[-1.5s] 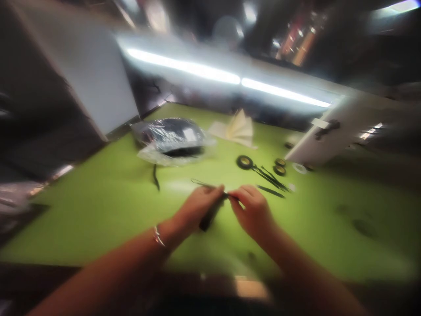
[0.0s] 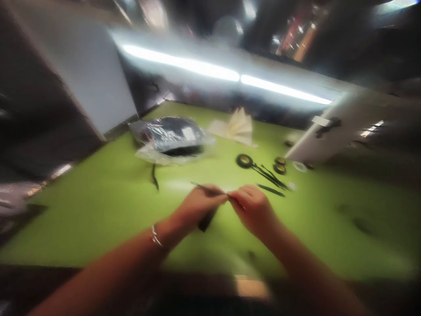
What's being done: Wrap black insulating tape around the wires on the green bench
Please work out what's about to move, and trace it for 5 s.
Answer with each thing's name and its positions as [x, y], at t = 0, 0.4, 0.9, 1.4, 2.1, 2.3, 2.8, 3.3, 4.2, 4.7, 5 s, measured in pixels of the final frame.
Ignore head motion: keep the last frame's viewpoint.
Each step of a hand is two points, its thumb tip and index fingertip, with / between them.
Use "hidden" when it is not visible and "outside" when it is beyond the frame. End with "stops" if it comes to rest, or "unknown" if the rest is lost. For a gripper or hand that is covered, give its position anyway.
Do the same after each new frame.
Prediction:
thin black wire bundle: [224, 193] [224, 195] [230, 187] [225, 193] [222, 194] [222, 193] [225, 197] [224, 194] stops
left hand: [230, 197]/[227, 198] [230, 200]/[229, 196] [226, 214]/[235, 201] [230, 197]/[230, 203] [222, 187]/[222, 204] [222, 186]/[223, 204] [228, 190]/[223, 210] [228, 189]/[223, 205] [225, 188]/[224, 201] [222, 186]/[222, 200] [223, 190]/[220, 197]
right hand: [231, 197]/[229, 201] [234, 197]/[232, 200] [241, 191]/[238, 194] [234, 196]/[231, 198] [232, 199]/[226, 198] [232, 198]/[226, 197] [229, 199]/[230, 205] [232, 197]/[231, 206] [232, 196]/[228, 198] [231, 198]/[226, 196] [231, 197]/[230, 202]

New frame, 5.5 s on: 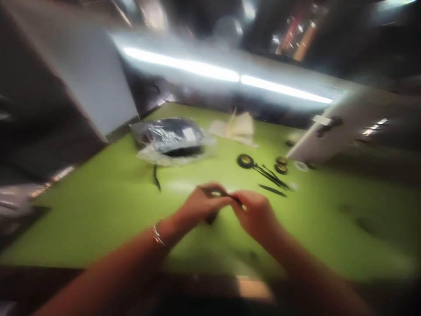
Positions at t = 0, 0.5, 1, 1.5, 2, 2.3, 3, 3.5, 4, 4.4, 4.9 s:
left hand: [233, 199]/[227, 197] [230, 200]/[228, 200] [228, 194]/[228, 196] [228, 193]/[225, 200] [227, 198]/[229, 197] [226, 192]/[227, 198] [229, 193]/[227, 198] [224, 203]/[230, 199] [225, 189]/[225, 199] [230, 192]/[228, 199] [224, 189]/[224, 198]
right hand: [231, 200]/[229, 202] [236, 196]/[232, 198] [235, 195]/[229, 192] [230, 198]/[224, 196] [233, 194]/[228, 195] [234, 194]/[227, 194] [231, 197]/[226, 197] [235, 193]/[228, 192] [230, 196]/[224, 194] [230, 196]/[227, 196] [233, 196]/[222, 189]

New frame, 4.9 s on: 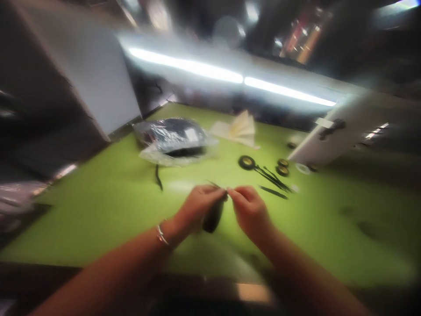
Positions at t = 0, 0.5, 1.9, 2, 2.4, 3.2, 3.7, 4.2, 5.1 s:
left hand: [226, 190]/[225, 199] [224, 187]/[224, 200] [228, 196]/[229, 201] [228, 192]/[226, 204] [228, 192]/[227, 200] [229, 194]/[228, 199] [226, 190]/[225, 199] [226, 191]/[225, 197] [227, 197]/[220, 175]
right hand: [235, 197]/[224, 190] [232, 198]/[223, 194] [235, 195]/[230, 196] stops

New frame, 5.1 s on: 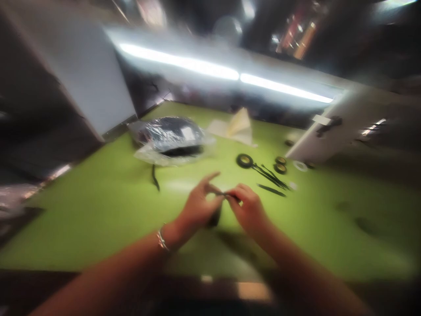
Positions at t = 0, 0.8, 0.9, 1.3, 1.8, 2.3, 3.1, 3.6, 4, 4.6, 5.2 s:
left hand: [224, 196]/[218, 174] [226, 197]/[226, 198] [225, 196]/[225, 199] [219, 197]/[218, 201] [222, 189]/[220, 199] [231, 197]/[228, 194] [222, 185]/[226, 200] [223, 188]/[221, 200] [230, 197]/[228, 198] [220, 189]/[219, 201] [220, 190]/[217, 195]
right hand: [229, 196]/[225, 198] [231, 194]/[228, 197] [232, 194]/[228, 198] [229, 200]/[217, 196] [230, 198]/[220, 192] [231, 195]/[228, 197] [232, 196]/[221, 196] [227, 198]/[221, 195] [230, 195]/[228, 197] [229, 195]/[224, 193] [229, 196]/[222, 195]

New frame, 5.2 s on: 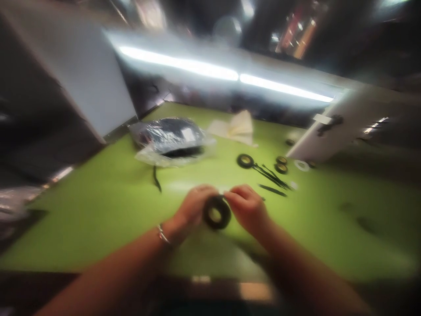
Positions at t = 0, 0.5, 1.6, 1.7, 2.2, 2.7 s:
black insulating tape roll: [216, 212] [221, 205] [215, 210] [217, 212] [221, 217] [214, 220]
left hand: [221, 191]/[218, 196] [227, 196]/[227, 195] [222, 189]/[221, 193] [225, 192]/[223, 196] [232, 203]/[228, 195] [224, 203]/[228, 208]
right hand: [230, 197]/[223, 196] [233, 196]/[226, 194] [227, 197]/[219, 192] [227, 199]/[219, 197] [232, 200]/[231, 204] [227, 201]/[232, 203]

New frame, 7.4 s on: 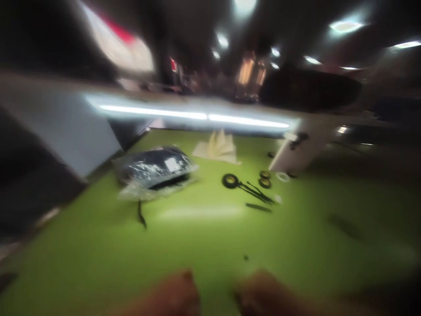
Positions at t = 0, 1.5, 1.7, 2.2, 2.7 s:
thin black wire bundle: hidden [229, 210] [231, 207] [219, 220] hidden
right hand: [233, 278]/[224, 287] [223, 220]/[226, 206] [233, 213]/[227, 214] [221, 225]/[219, 237] [212, 241]/[213, 235]

